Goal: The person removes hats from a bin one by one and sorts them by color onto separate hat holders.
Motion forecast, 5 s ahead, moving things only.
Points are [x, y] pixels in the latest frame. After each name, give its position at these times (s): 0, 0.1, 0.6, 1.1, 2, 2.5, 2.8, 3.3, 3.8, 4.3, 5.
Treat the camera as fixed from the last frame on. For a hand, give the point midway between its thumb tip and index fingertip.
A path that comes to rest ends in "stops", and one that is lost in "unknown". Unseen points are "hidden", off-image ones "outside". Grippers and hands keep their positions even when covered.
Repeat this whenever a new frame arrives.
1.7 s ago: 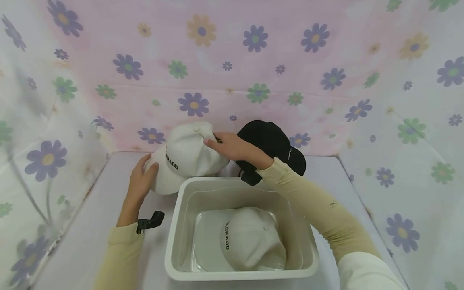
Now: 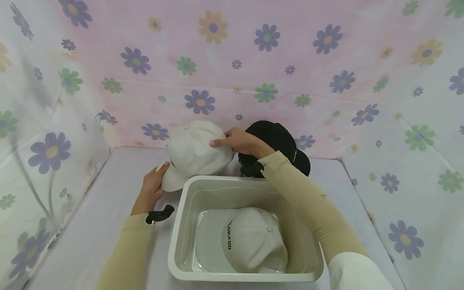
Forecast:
left hand: [163, 161] [163, 163] [163, 169] [164, 173] [159, 189] [153, 166] [178, 148] [241, 155] [264, 182] [270, 203] [271, 226]
right hand: [207, 144] [208, 145] [209, 150] [209, 153] [216, 148] [254, 157] [283, 175] [293, 215] [290, 230] [290, 239] [289, 240]

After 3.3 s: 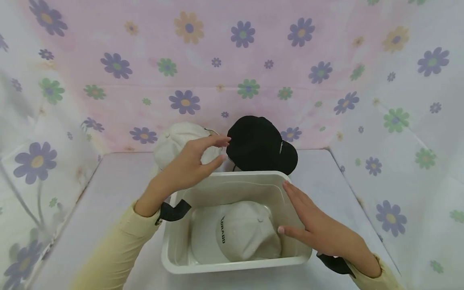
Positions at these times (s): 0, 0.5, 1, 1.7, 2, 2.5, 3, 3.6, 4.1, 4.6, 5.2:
off-white baseball cap with black lettering: [240, 232] [240, 232] [240, 232] [240, 232] [241, 236] [240, 239] [239, 237] [240, 236] [241, 235] [244, 231] [244, 220]
left hand: [223, 150] [248, 175] [256, 195] [259, 217] [260, 223] [257, 236] [252, 234] [255, 221] [255, 220] [255, 208] [247, 194]
right hand: [277, 204] [276, 219] [277, 228] stops

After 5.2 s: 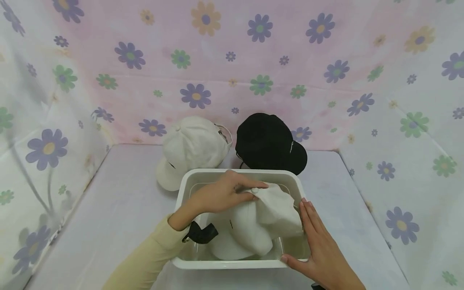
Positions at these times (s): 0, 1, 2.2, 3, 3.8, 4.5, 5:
off-white baseball cap with black lettering: [252, 219] [195, 127] [193, 136] [194, 144] [194, 146] [188, 146] [188, 146]
left hand: [258, 192] [190, 87] [190, 100] [197, 120] [182, 115] [138, 132] [134, 148]
right hand: [286, 228] [286, 228] [286, 227] [286, 227] [285, 228] [268, 206] [223, 117]

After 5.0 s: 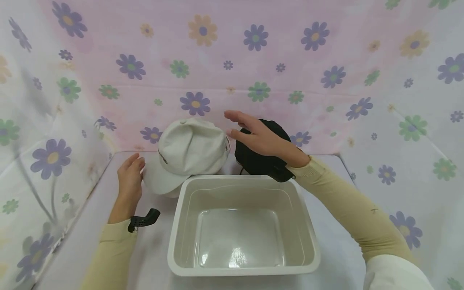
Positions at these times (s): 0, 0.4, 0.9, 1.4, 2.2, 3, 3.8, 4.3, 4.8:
left hand: [135, 155] [137, 165] [150, 162] [143, 154] [153, 164] [155, 161] [148, 159] [155, 162] [161, 167]
right hand: [221, 124] [207, 127] [207, 128] [207, 128] [201, 143] [201, 146] [200, 134] [201, 146] [206, 150]

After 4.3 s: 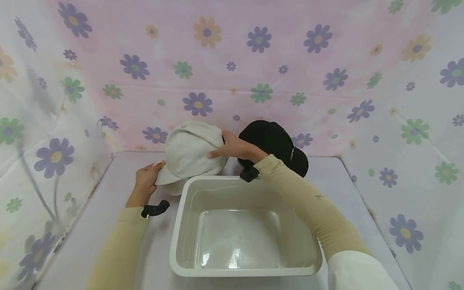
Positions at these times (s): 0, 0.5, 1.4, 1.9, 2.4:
left hand: [157, 162] [163, 167] [161, 168] [162, 169] [157, 173]
right hand: [203, 147] [208, 150] [208, 152] [209, 156] [212, 151]

